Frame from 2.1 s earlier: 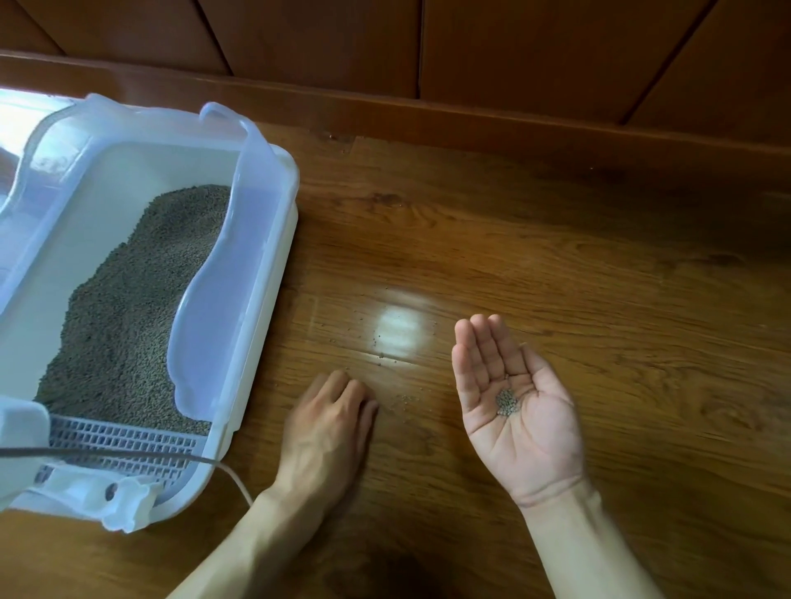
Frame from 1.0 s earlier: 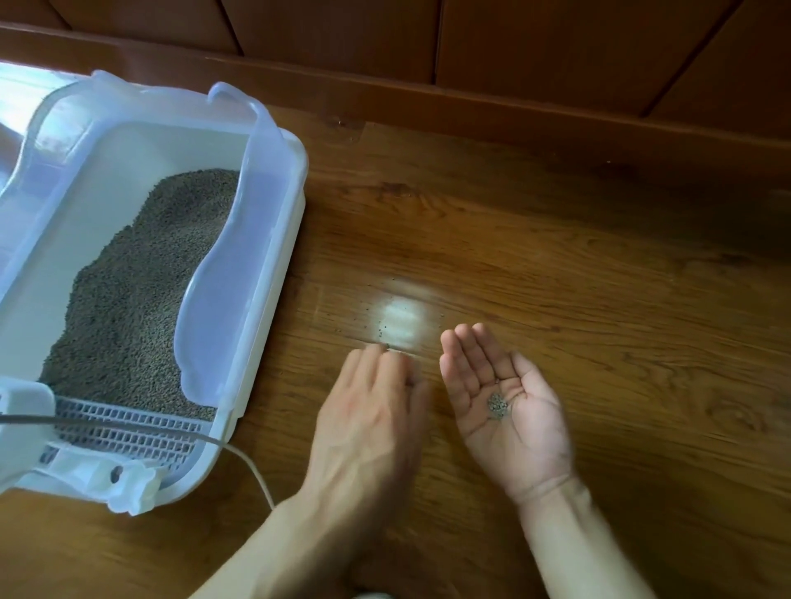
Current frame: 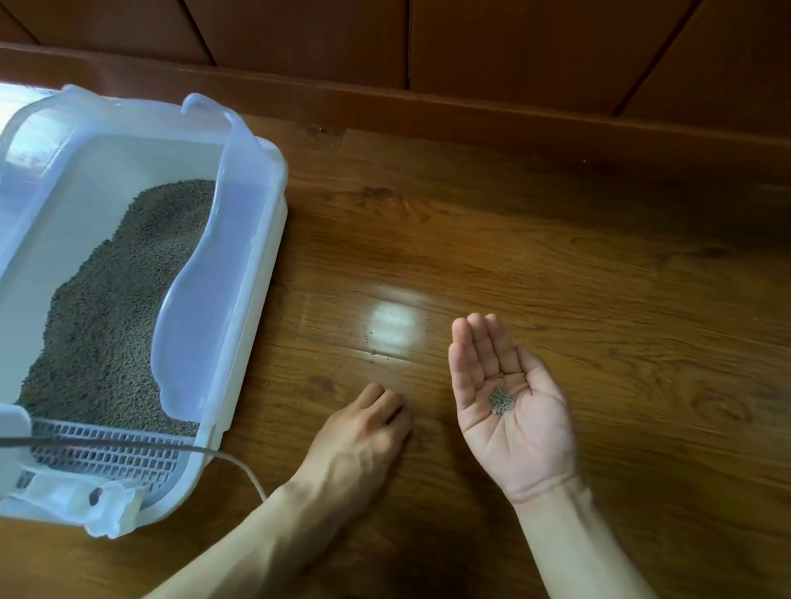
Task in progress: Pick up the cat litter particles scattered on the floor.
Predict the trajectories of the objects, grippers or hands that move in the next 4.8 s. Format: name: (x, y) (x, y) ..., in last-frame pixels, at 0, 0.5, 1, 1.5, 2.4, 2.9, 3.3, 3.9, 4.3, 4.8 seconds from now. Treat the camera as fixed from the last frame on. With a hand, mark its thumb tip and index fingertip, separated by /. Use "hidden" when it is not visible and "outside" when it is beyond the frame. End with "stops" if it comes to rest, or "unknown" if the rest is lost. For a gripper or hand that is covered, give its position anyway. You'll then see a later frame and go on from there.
small pile of gray cat litter particles: (501, 400) (500, 401) hidden hidden (495, 401) (492, 399) (491, 399) (493, 406) (482, 405) (486, 403)
left hand: (400, 427)/(407, 422) (405, 426)/(410, 419) (462, 400)/(466, 408) (483, 393)/(488, 393) (401, 417)/(373, 365) (356, 396)/(314, 341) (394, 449)/(361, 393) (400, 430)/(366, 382) (377, 411)/(349, 352) (376, 463)/(386, 425)
right hand: (510, 342)/(476, 323) (507, 341)/(475, 324) (481, 350)/(443, 337) (492, 332)/(455, 317) (502, 344)/(471, 323) (498, 338)/(468, 317) (496, 337)/(466, 318) (497, 345)/(468, 325) (488, 346)/(455, 327) (492, 343)/(458, 325)

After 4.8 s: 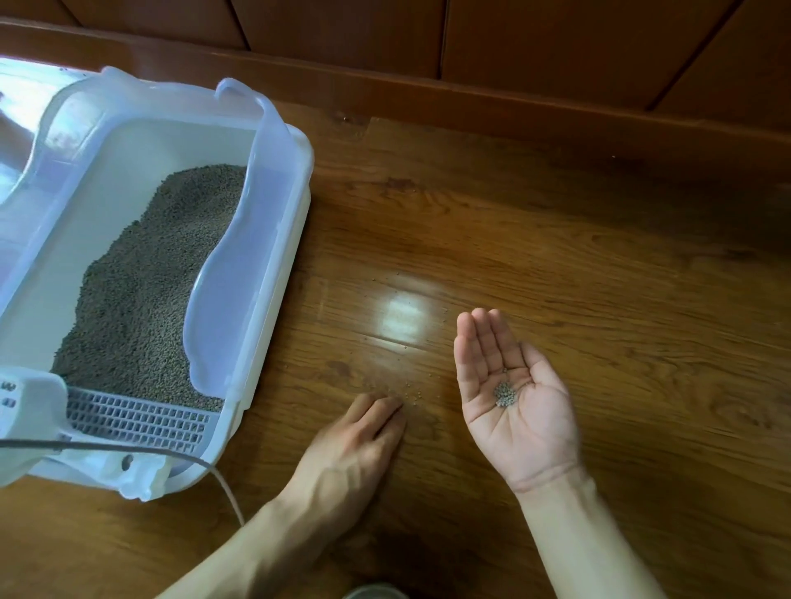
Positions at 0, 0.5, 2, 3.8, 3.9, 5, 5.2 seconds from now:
small pile of gray cat litter particles: (504, 393) (513, 394) (508, 391) (512, 396) (518, 392) (493, 409) (499, 406)
left hand: (391, 447)/(402, 412) (387, 427)/(387, 431) (398, 396)/(405, 385) (462, 408)/(477, 399) (419, 409)/(428, 389) (476, 398)/(472, 399) (508, 420)/(516, 399)
right hand: (512, 335)/(480, 315) (523, 335)/(490, 315) (511, 340)/(482, 317) (508, 343)/(472, 321) (522, 341)/(494, 319) (497, 351)/(462, 338) (517, 349)/(483, 327)

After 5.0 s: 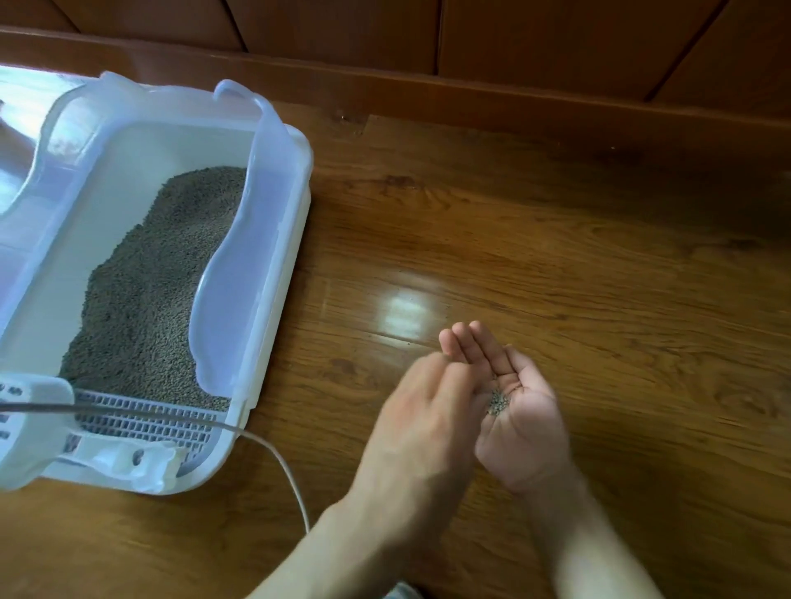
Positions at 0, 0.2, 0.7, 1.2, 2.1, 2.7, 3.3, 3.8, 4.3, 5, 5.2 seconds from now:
small pile of gray cat litter particles: (497, 403) (503, 399) (518, 390) (517, 389) (520, 391) (514, 395) (520, 391) (525, 388) (522, 392) (526, 388) (527, 387)
left hand: (479, 392)/(476, 392) (513, 413)/(519, 392) (420, 421)/(425, 385) (416, 410)/(421, 402) (418, 425)/(430, 412) (403, 421)/(410, 420) unknown
right hand: (500, 345)/(465, 333) (520, 342)/(485, 321) (522, 336)/(493, 315) (519, 336)/(492, 318) (525, 337)/(497, 318) (518, 341)/(488, 323) unknown

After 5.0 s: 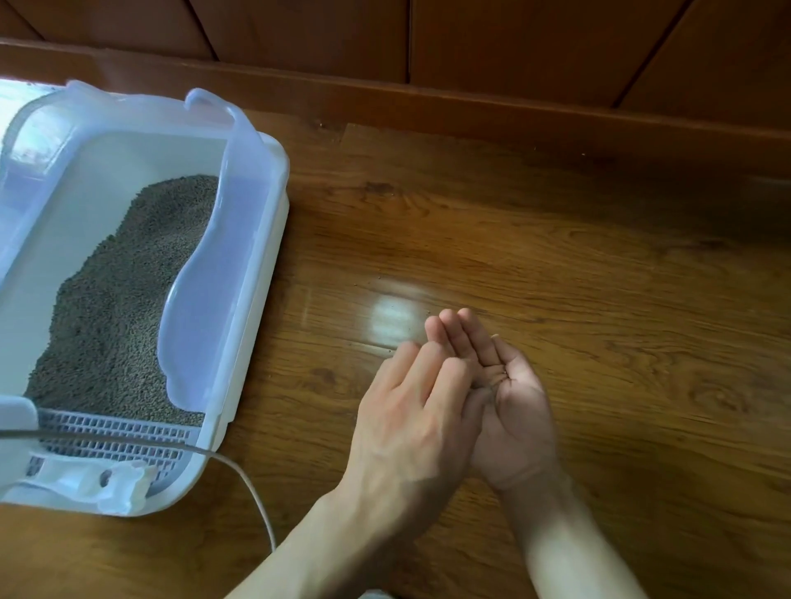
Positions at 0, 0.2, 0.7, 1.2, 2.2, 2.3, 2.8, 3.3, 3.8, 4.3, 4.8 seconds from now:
small pile of gray cat litter particles: (504, 393) (505, 392) (507, 389) (494, 394) hidden hidden (492, 386) (499, 382) (497, 391) (462, 383) hidden
left hand: (472, 376)/(462, 384) (476, 387)/(470, 393) (376, 405)/(371, 368) (377, 441)/(382, 431) (489, 403)/(488, 402) (465, 395)/(483, 395) (313, 389)/(333, 367) (368, 425)/(371, 425) (362, 432)/(366, 416) (363, 316)/(367, 322) (479, 361)/(471, 362)
right hand: (485, 337)/(454, 323) (490, 340)/(459, 324) (508, 338)/(478, 313) (499, 338)/(468, 319) (483, 345)/(446, 328) (498, 338)/(467, 321) (486, 329)/(460, 311) (500, 328)/(471, 307) (501, 334)/(467, 316) (468, 320)/(420, 314) (462, 326)/(416, 318)

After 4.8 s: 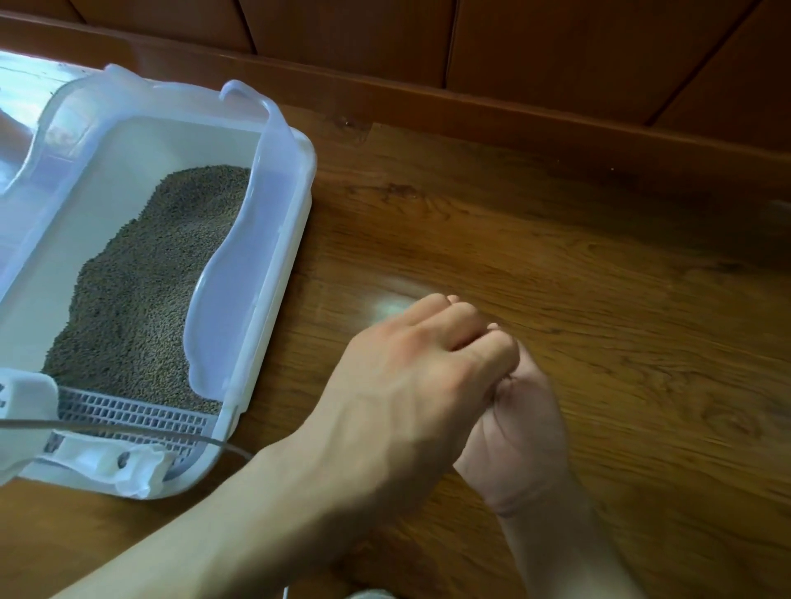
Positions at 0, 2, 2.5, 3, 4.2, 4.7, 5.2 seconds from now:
small pile of gray cat litter particles: hidden hidden hidden (501, 399) (552, 403) (556, 392) (561, 381)

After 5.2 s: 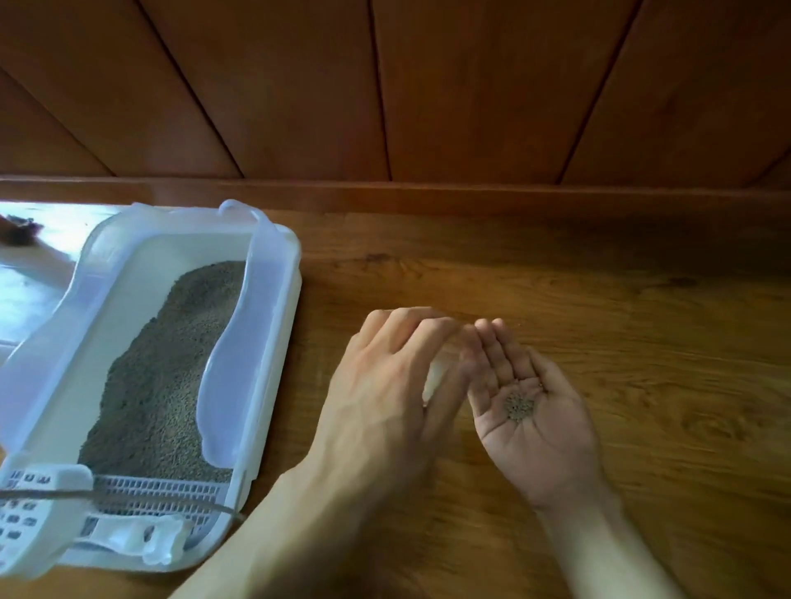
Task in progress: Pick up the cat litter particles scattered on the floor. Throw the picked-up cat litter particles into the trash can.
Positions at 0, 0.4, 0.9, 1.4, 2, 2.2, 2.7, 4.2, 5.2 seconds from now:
small pile of gray cat litter particles: (518, 406) (614, 350) outside hidden hidden hidden hidden hidden hidden
left hand: (469, 359)/(461, 329) (535, 298)/(499, 280) (686, 134)/(592, 155) unknown
right hand: (521, 349)/(485, 326) (633, 294)/(594, 261) outside unknown

